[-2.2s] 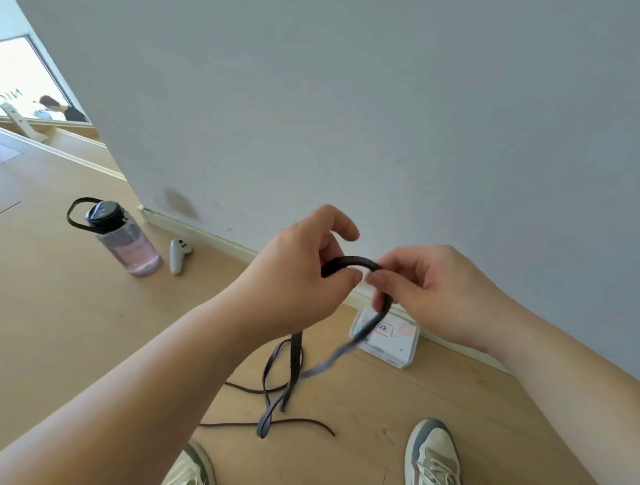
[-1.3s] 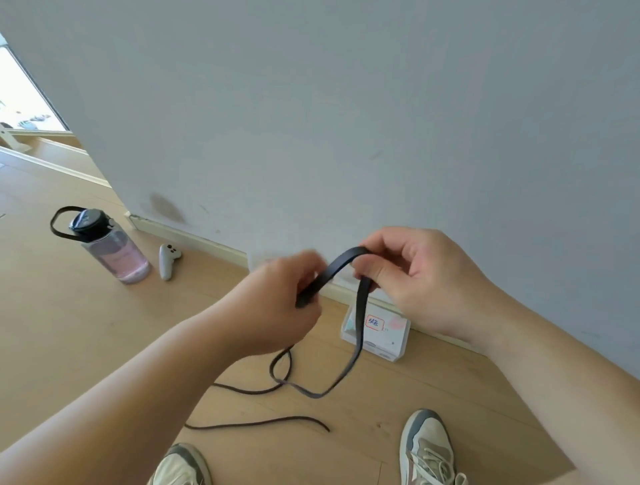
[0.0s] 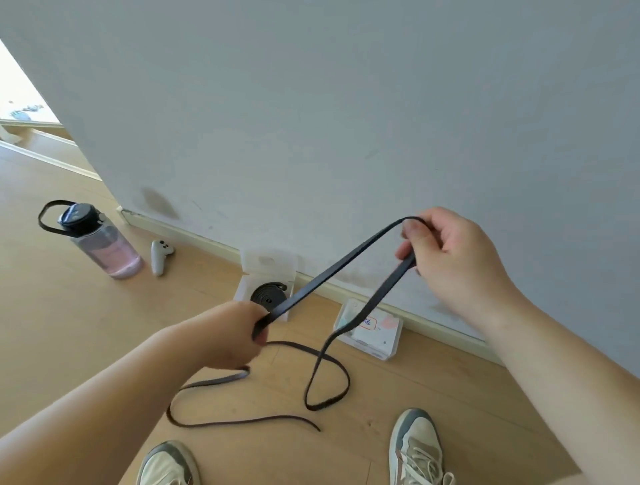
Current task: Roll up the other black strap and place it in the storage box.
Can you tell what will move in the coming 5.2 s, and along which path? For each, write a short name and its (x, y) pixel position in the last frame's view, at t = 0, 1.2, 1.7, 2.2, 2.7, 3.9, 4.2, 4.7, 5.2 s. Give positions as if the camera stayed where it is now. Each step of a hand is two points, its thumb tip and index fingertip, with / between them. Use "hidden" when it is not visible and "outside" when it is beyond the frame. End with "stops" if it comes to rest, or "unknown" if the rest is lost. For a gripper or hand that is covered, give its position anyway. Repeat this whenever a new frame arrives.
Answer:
long flat black strap: (340, 265) (323, 290) (331, 286) (326, 272) (339, 280) (328, 274) (340, 267) (346, 291) (371, 302)
left hand: (261, 341)/(264, 346) (325, 295)/(327, 269) (262, 340)/(275, 341) (321, 280)/(337, 240) (290, 297)/(303, 279) (314, 290)/(315, 272) (283, 304)/(298, 299) (339, 278)/(348, 267) (332, 272)/(340, 263)
right hand: (411, 223)/(403, 239) (341, 312)/(353, 282) (391, 252)/(382, 251) (336, 286)/(348, 269) (392, 281)/(389, 282) (335, 286)/(349, 274) (410, 253)/(407, 251) (356, 300)/(357, 283) (342, 274)/(342, 266)

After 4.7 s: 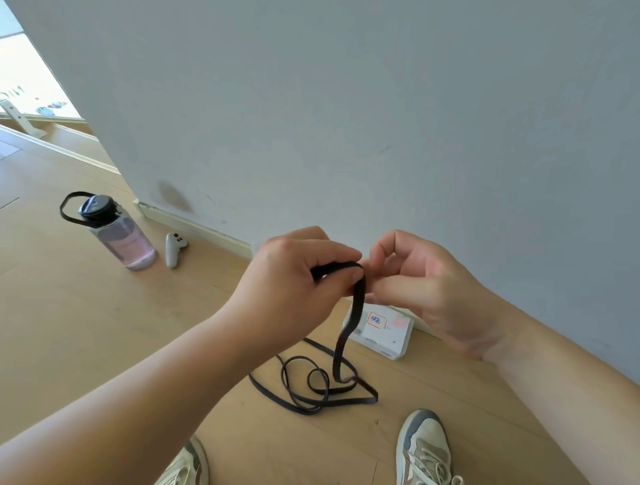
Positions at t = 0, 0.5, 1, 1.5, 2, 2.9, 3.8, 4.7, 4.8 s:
long flat black strap: (357, 285) (382, 297) (387, 308) (384, 294) (374, 285) (381, 292) (364, 279) stops
left hand: (350, 271)/(360, 260) (343, 265)/(352, 255) (329, 261)/(353, 247) (335, 260)/(352, 243) (330, 248)/(339, 242) (341, 262)/(355, 257) (321, 244)/(325, 237) (333, 251)/(336, 239) (333, 243)/(322, 240)
right hand: (367, 294)/(369, 276) (354, 268)/(353, 259) (359, 256)/(360, 254) (359, 261)/(357, 254) (364, 261)/(355, 256) (363, 258)/(364, 256) (350, 247)/(345, 239) (357, 248)/(353, 247) (359, 248)/(351, 246)

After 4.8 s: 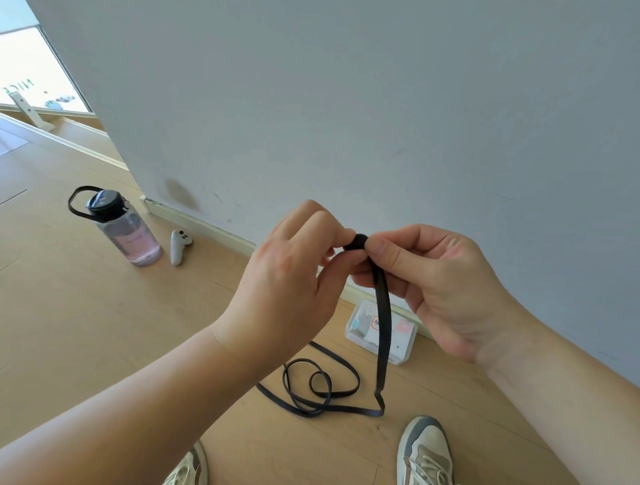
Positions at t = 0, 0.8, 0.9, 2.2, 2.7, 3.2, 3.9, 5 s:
long flat black strap: (380, 280) (396, 287) (393, 280) (361, 240) (352, 264) (353, 234) stops
left hand: (348, 246)/(337, 242) (354, 263)/(368, 240) (355, 261)/(361, 242) (343, 247)/(346, 235) (345, 263)/(349, 235) (340, 246)/(337, 240) (344, 251)/(342, 240) (349, 250)/(342, 229)
right hand: (376, 252)/(367, 249) (378, 257)/(378, 254) (383, 255)/(380, 251) (364, 250)/(372, 236) (364, 260)/(350, 254) (360, 252)/(367, 235) (365, 250)/(370, 234) (374, 247)/(380, 231)

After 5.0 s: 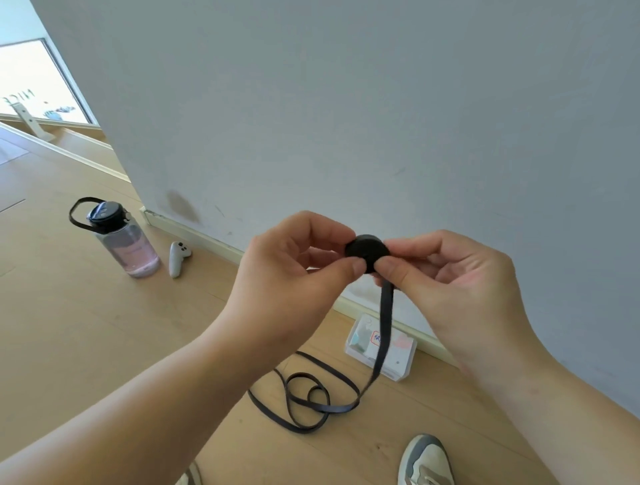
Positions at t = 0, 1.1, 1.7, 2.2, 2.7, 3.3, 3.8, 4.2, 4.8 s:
long flat black strap: (367, 254) (368, 278) (371, 276) (377, 266) (376, 275) (375, 274) (382, 280) (370, 260) (380, 253)
left hand: (358, 267)/(353, 247) (349, 279)/(362, 259) (358, 280)/(359, 257) (363, 274)/(356, 278) (353, 273)/(374, 240) (353, 266)/(369, 248) (364, 274)/(365, 259) (353, 266)/(353, 249) (357, 263)/(353, 243)
right hand: (383, 265)/(390, 249) (383, 270)/(367, 262) (387, 268)/(369, 262) (390, 261)/(387, 250) (384, 262)/(391, 250) (386, 261)/(385, 251) (392, 265)/(369, 261) (392, 261)/(387, 241) (397, 253)/(399, 230)

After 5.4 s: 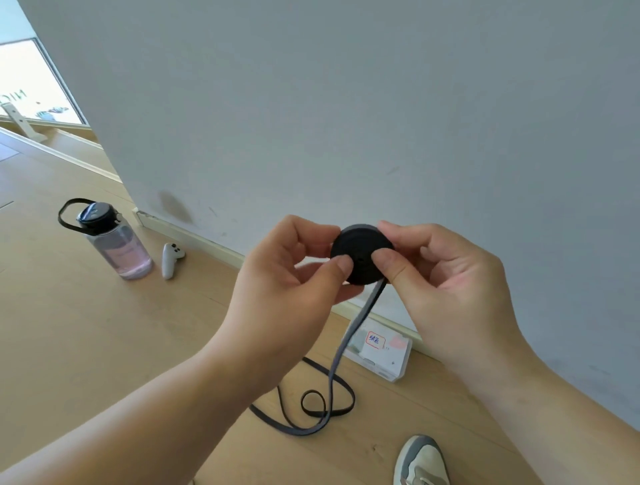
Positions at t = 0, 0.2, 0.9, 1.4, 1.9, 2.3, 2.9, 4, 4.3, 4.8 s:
long flat black strap: (361, 255) (366, 277) (364, 260) (356, 242) (373, 264) (361, 256) (359, 261) (372, 266) (365, 273) (367, 269)
left hand: (344, 261)/(341, 247) (358, 265)/(346, 251) (344, 260)/(341, 242) (335, 242)/(333, 223) (359, 269)/(352, 242) (339, 251)/(350, 219) (335, 260)/(343, 239) (347, 263)/(342, 250) (335, 266)/(357, 243) (346, 262)/(342, 243)
right hand: (377, 256)/(376, 231) (379, 266)/(356, 251) (385, 258)/(377, 245) (380, 256)/(387, 228) (397, 254)/(388, 239) (383, 257)/(386, 230) (377, 255)/(385, 239) (391, 255)/(379, 245) (377, 260)/(380, 245) (385, 264)/(386, 257)

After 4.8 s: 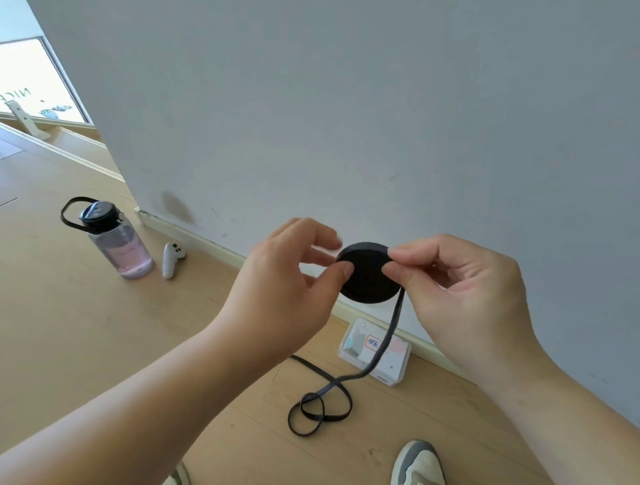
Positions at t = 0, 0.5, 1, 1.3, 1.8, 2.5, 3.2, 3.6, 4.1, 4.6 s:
long flat black strap: (369, 273) (358, 246) (370, 263) (372, 286) (362, 283) (371, 287) (364, 273) (360, 261) (368, 285) (374, 281)
left hand: (348, 266)/(345, 247) (330, 248)/(333, 228) (349, 262)/(356, 232) (354, 265)/(370, 243) (332, 267)/(355, 246) (355, 278)/(365, 246) (347, 266)/(347, 241) (336, 256)/(353, 218) (339, 266)/(364, 246) (356, 267)/(359, 244)
right hand: (387, 268)/(389, 261) (391, 253)/(396, 232) (390, 258)/(375, 238) (384, 266)/(377, 252) (375, 269)/(378, 256) (389, 269)/(373, 263) (385, 270)/(370, 246) (384, 263)/(393, 230) (383, 265)/(389, 250) (388, 270)/(389, 262)

